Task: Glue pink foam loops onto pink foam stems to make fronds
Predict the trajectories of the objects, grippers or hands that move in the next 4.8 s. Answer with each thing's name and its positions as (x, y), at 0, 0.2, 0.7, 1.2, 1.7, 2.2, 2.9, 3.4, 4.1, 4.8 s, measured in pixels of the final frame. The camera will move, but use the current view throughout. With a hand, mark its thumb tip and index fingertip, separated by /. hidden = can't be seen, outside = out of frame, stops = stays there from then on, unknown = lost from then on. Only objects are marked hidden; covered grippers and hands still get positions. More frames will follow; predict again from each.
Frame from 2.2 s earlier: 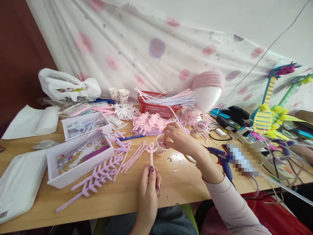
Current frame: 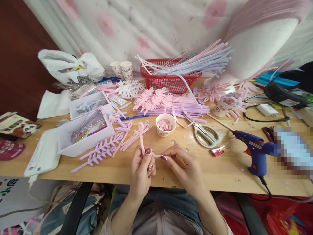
pink looped frond stem: (142, 140) (145, 139) (144, 140) (143, 140) (154, 139) (155, 141) (156, 140) (157, 140) (158, 141) (155, 140)
short pink foam piece: (157, 156) (158, 155) (158, 156) (159, 155) (166, 145) (156, 139) stops
left hand: (152, 148)/(150, 154) (153, 148)/(153, 154) (155, 151)/(155, 158) (154, 149)/(154, 156) (155, 148)/(157, 154) (154, 150)/(159, 155) stops
right hand: (164, 156)/(163, 159) (166, 154)/(165, 160) (166, 153)/(165, 158) (164, 153)/(164, 156) (176, 143)/(175, 145) (165, 137)/(164, 140) (165, 137)/(163, 141) (166, 136)/(164, 140) (168, 137)/(165, 141) (171, 141)/(168, 140)

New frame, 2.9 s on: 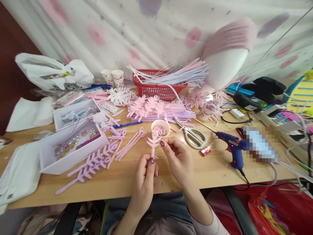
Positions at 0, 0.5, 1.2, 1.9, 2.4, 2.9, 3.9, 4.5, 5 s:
blue hot glue gun: (234, 144) (234, 144) (234, 144) (234, 144) (236, 144) (239, 145) (193, 173) (192, 175) (201, 167)
right hand: (162, 142)/(160, 146) (163, 142)/(161, 146) (164, 142)/(162, 146) (167, 146)/(165, 145) (234, 155)/(240, 172) (228, 147)/(229, 151) (176, 176)/(187, 179) (174, 176)/(190, 181) (189, 167)/(193, 170)

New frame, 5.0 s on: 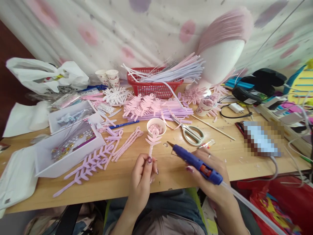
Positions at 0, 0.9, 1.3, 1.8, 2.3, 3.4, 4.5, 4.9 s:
blue hot glue gun: (197, 164) (231, 140) stops
pink looped frond stem: (152, 146) (138, 143) (138, 144) (139, 144) (140, 145) (139, 145) (155, 147) (154, 148)
short pink foam piece: (152, 144) (138, 140) (137, 141) (139, 141) (140, 141) (139, 142) (155, 145) (154, 145)
short pink foam piece: hidden hidden hidden hidden hidden (166, 121) (164, 160) (164, 160)
paper cup of pink pieces: (156, 128) (156, 128) (156, 128) (157, 129) (162, 132) (163, 130) stops
left hand: (152, 157)/(156, 164) (144, 153)/(147, 160) (142, 156)/(147, 161) (142, 156)/(148, 162) (143, 155)/(149, 162) (147, 155)/(146, 163) (164, 158)/(163, 165) (164, 159)/(163, 166)
right hand: (185, 165)/(189, 167) (220, 168)/(220, 174) (171, 123)/(165, 123) (170, 127)/(168, 129) (166, 126)/(162, 127) (166, 123)/(166, 121) (172, 163)/(163, 159) (171, 164)/(165, 161)

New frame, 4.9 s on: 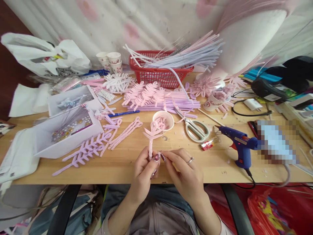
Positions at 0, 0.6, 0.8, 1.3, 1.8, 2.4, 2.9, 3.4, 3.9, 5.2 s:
pink looped frond stem: (151, 140) (149, 139) (146, 140) (143, 139) (146, 139) (150, 139) (153, 140) (149, 142) (153, 141) (146, 137)
short pink foam piece: (151, 138) (148, 136) (146, 137) (143, 135) (146, 136) (151, 135) (154, 137) (149, 137) (154, 138) (146, 132)
short pink foam piece: (160, 155) (157, 158) (157, 160) (155, 158) (156, 158) (159, 156) (163, 154) (163, 160) (165, 162) (163, 157)
left hand: (159, 154)/(158, 160) (155, 152)/(154, 163) (154, 152)/(153, 163) (152, 151)/(149, 162) (153, 151)/(151, 163) (152, 148)/(154, 163) (158, 153)/(155, 164) (157, 152)/(153, 163) (160, 153)/(154, 165) (155, 150)/(153, 156)
right hand: (167, 159)/(160, 155) (164, 161)/(159, 162) (165, 163)/(159, 164) (165, 162)/(159, 164) (166, 159)/(161, 162) (171, 158)/(169, 162) (171, 159)/(170, 163) (172, 162)/(175, 168) (174, 163)/(173, 166) (171, 157)/(171, 160)

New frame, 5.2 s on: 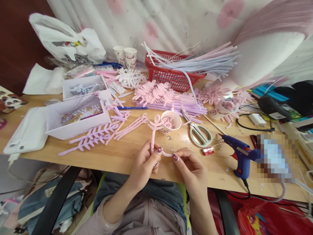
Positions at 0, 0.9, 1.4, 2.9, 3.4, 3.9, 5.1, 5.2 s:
blue hot glue gun: (241, 150) (241, 150) (241, 150) (241, 150) (241, 150) (241, 150) (202, 170) (200, 170)
pink looped frond stem: (154, 133) (162, 136) (162, 136) (156, 135) (157, 133) (157, 134) (163, 136) (163, 136)
short pink foam piece: (154, 129) (164, 132) (164, 131) (158, 130) (158, 128) (158, 130) (165, 131) (165, 132)
short pink foam piece: (167, 155) (163, 136) (163, 136) (156, 134) (157, 132) (157, 133) (163, 135) (163, 135)
left hand: (161, 147)/(158, 152) (159, 146)/(161, 156) (159, 147)/(160, 157) (158, 144)/(157, 154) (159, 143)/(156, 152) (159, 143)/(157, 154) (163, 148)/(161, 157) (163, 148)/(162, 158)
right hand: (175, 156)/(175, 159) (172, 137)/(171, 139) (172, 137)/(170, 139) (198, 153)/(189, 149) unknown

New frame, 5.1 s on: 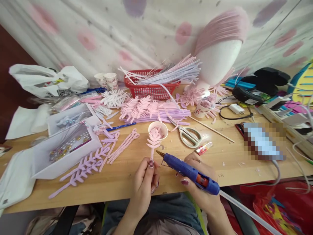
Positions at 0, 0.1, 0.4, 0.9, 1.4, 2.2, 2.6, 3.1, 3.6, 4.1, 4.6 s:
blue hot glue gun: (192, 174) (190, 174) (188, 173) (188, 173) (190, 174) (228, 140) stops
pink looped frond stem: (153, 148) (153, 148) (154, 147) (154, 147) (155, 148) (139, 147) (137, 148) (138, 149) (140, 148) stops
short pink foam piece: (154, 143) (154, 143) (155, 143) (155, 143) (156, 144) (138, 142) (136, 143) (137, 143) (140, 143) stops
short pink foam piece: (153, 147) (153, 147) (155, 147) (154, 147) (156, 148) (138, 146) (136, 147) (138, 147) (140, 146) stops
left hand: (154, 160)/(156, 169) (155, 160)/(157, 170) (154, 160)/(158, 172) (154, 160)/(158, 173) (154, 161)/(157, 173) (143, 158)/(148, 169) (142, 159)/(147, 169) (142, 159)/(147, 172) (147, 159)/(145, 169) (149, 158)/(145, 168) (150, 160)/(148, 167)
right hand: (178, 176)/(180, 179) (176, 176)/(180, 180) (174, 175)/(182, 179) (174, 174)/(182, 178) (177, 175)/(180, 177) (225, 161)/(237, 170) (179, 142)/(176, 143) (163, 126)/(160, 131) (164, 129)/(161, 131) (173, 134)/(169, 138) (176, 139)/(172, 142)

